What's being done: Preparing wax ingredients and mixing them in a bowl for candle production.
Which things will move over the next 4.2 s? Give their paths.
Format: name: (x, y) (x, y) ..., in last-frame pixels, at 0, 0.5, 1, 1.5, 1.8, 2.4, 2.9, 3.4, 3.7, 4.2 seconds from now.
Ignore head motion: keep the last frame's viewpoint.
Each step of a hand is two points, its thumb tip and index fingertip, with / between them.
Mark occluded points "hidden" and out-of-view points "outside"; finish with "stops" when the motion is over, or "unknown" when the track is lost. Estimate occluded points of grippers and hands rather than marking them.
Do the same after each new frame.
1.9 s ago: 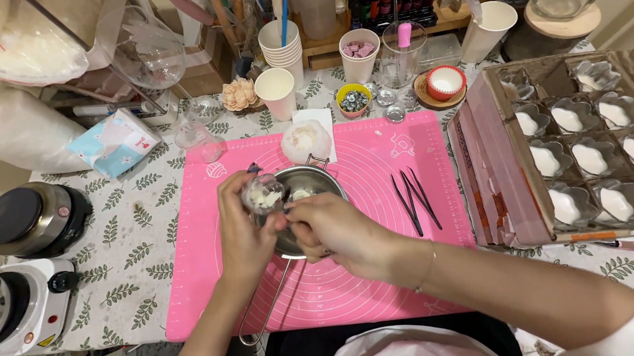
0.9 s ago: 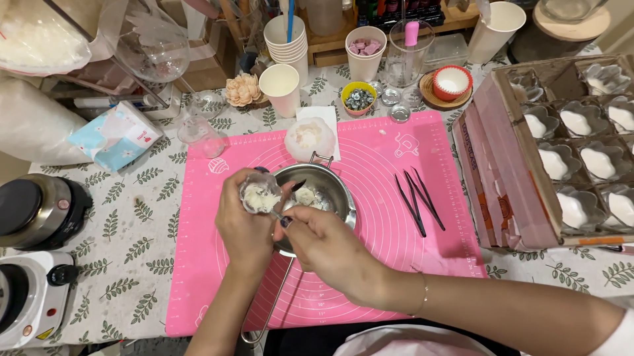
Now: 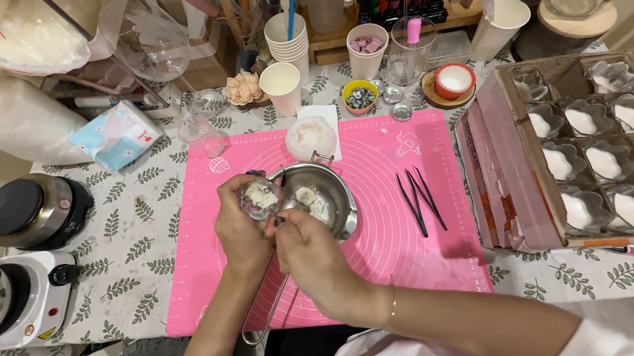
small flower-shaped glass cup: (262, 197) (251, 194) (266, 205) (275, 208) (281, 210) (282, 208) (285, 207) (273, 190) (266, 190) (272, 192)
metal spoon: (273, 215) (318, 203) (336, 214) (339, 210) (301, 202) (301, 204) (308, 203) (322, 192) (349, 222) (337, 220)
left hand: (277, 194)/(246, 180) (274, 194)/(243, 178) (289, 207)/(261, 187) (288, 215)/(266, 188) (283, 221)/(272, 184) (287, 217)/(285, 184) (280, 218)/(286, 183) (274, 193)/(272, 169) (278, 192)/(265, 169) (281, 193)/(269, 171)
right hand: (279, 228)/(269, 234) (339, 216)/(328, 213) (372, 239)/(360, 220) (370, 239)/(363, 226) (335, 221)/(318, 200) (320, 206)/(309, 200) (327, 202)/(319, 200) (343, 196)/(333, 192) (357, 250)/(355, 239) (365, 251)/(364, 242)

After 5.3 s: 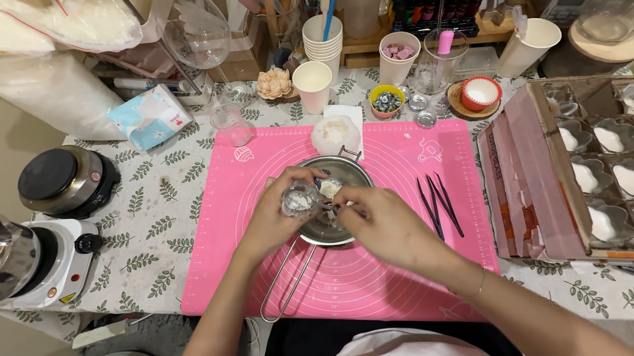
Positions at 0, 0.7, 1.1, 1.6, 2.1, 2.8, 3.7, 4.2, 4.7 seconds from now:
small flower-shaped glass cup: (300, 201) (301, 195) (298, 193) (239, 186) (253, 230) (260, 224) (260, 224) (252, 227) (291, 177)
metal spoon: (328, 206) (321, 194) (313, 200) (372, 188) (360, 216) (358, 184) (425, 228) (422, 224) (437, 226)
steel melting pot with wire handle: (331, 201) (331, 201) (331, 201) (331, 201) (330, 206) (339, 202) (399, 228) (394, 229) (409, 230)
left hand: (323, 209)/(311, 182) (317, 200)/(307, 172) (304, 193)/(299, 169) (266, 188)/(244, 173) (279, 233)/(240, 204) (338, 262)/(291, 234) (365, 315)/(344, 255) (257, 250)/(249, 206) (292, 200)/(291, 149)
right hand: (346, 212)/(340, 211) (344, 214)/(345, 209) (333, 215)/(330, 205) (393, 217)/(382, 208) (387, 245)/(386, 234) (383, 192)/(373, 191) (452, 248)/(443, 243) (455, 246)/(443, 240) (465, 248)/(464, 233)

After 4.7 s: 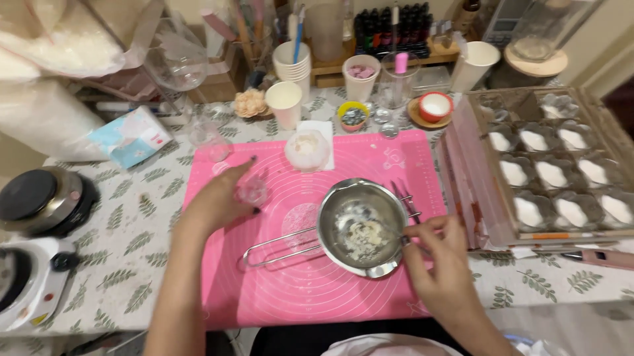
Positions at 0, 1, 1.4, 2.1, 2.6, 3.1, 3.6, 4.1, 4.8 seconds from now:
small flower-shaped glass cup: (558, 107) (558, 107) (549, 110) (549, 107) (462, 64) (284, 199) (303, 221) (327, 220) (330, 223)
metal spoon: (384, 226) (375, 231) (373, 234) (400, 208) (387, 168) (359, 187) (371, 192) (372, 199) (352, 233)
left hand: (253, 212)/(252, 164) (538, 123)/(567, 74) (540, 121)/(570, 79) (546, 115)/(591, 66) (458, 55)/(461, 22) (264, 191)/(277, 175) (283, 198)/(311, 191) (346, 231)/(325, 201) (347, 232)/(330, 205)
right hand: (409, 245)/(408, 231) (398, 244)/(396, 240) (396, 248)/(393, 242) (403, 229)/(397, 222) (408, 193)/(401, 190) (385, 207)/(378, 209) (399, 205)/(396, 201) (415, 212)/(403, 200) (377, 262)/(381, 250)

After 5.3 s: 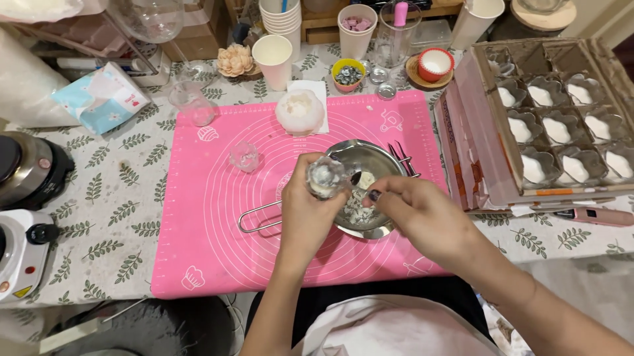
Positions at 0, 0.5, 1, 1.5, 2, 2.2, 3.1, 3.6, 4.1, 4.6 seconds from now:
metal spoon: (352, 186) (342, 187) (346, 192) (337, 189) (342, 181) (340, 184) (347, 181) (346, 189) (381, 176) (372, 181)
left hand: (349, 187)/(330, 165) (348, 176)/(330, 163) (347, 176)/(328, 162) (341, 167)/(321, 158) (339, 169)/(320, 155) (340, 166)/(319, 156) (332, 172)/(317, 153) (338, 180)/(324, 160) (342, 192)/(337, 161) (336, 196)/(334, 163)
right hand: (381, 198)/(371, 203) (368, 207)/(354, 210) (373, 208)/(359, 214) (363, 205)/(350, 214) (371, 197)/(357, 205) (362, 203)/(351, 211) (376, 196)/(363, 205) (368, 214)/(357, 218) (416, 196)/(403, 178) (407, 209)/(390, 183)

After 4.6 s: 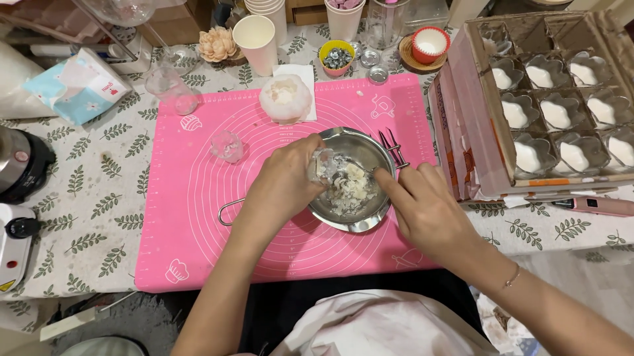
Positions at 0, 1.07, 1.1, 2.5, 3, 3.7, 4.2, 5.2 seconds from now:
small flower-shaped glass cup: (322, 166) (320, 166) (319, 166) (318, 167) (316, 168) (330, 179) (330, 176) (329, 182)
metal spoon: (362, 169) (347, 176) (347, 175) (345, 164) (336, 168) (345, 171) (338, 167) (360, 174)
left hand: (325, 185)/(322, 151) (341, 172)/(325, 145) (340, 172)/(324, 143) (331, 175)/(319, 148) (333, 181)/(321, 155) (343, 193)/(336, 160) (338, 188)/(329, 158) (344, 200)/(335, 163)
right hand: (399, 198)/(381, 171) (371, 200)/(376, 191) (370, 201)/(377, 194) (377, 175)/(376, 168) (382, 160)/(379, 148) (390, 179)/(368, 165) (385, 185)/(365, 172) (392, 183)/(390, 175)

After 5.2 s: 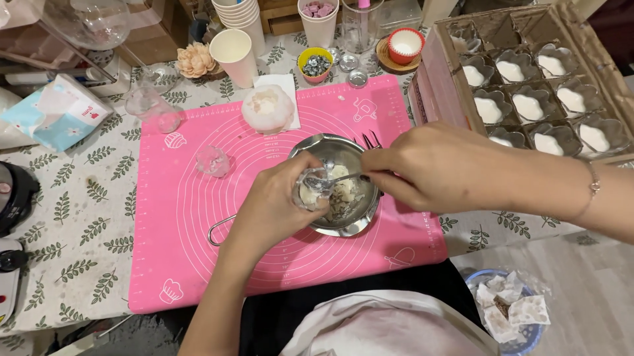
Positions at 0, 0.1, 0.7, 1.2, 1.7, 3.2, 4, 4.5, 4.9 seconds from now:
small flower-shaped glass cup: (313, 188) (314, 190) (320, 181) (315, 171) (298, 184) (302, 171) (299, 174) (310, 175) (302, 176)
metal spoon: (341, 178) (341, 181) (332, 173) (347, 175) (350, 184) (332, 165) (317, 180) (327, 180) (318, 183)
left hand: (329, 205)/(317, 169) (330, 207)/(318, 173) (331, 194)/(316, 167) (325, 185)/(302, 158) (314, 197)/(298, 163) (317, 190)/(302, 146) (318, 175)/(300, 153) (331, 177)/(312, 157) (303, 179)/(301, 151)
right hand: (373, 185)/(370, 177) (374, 185)/(360, 176) (352, 189)/(357, 185) (372, 197)/(373, 190) (390, 203)/(382, 186) (362, 190)/(366, 178) (361, 223)/(352, 207) (350, 195)/(351, 194) (351, 198)/(347, 192)

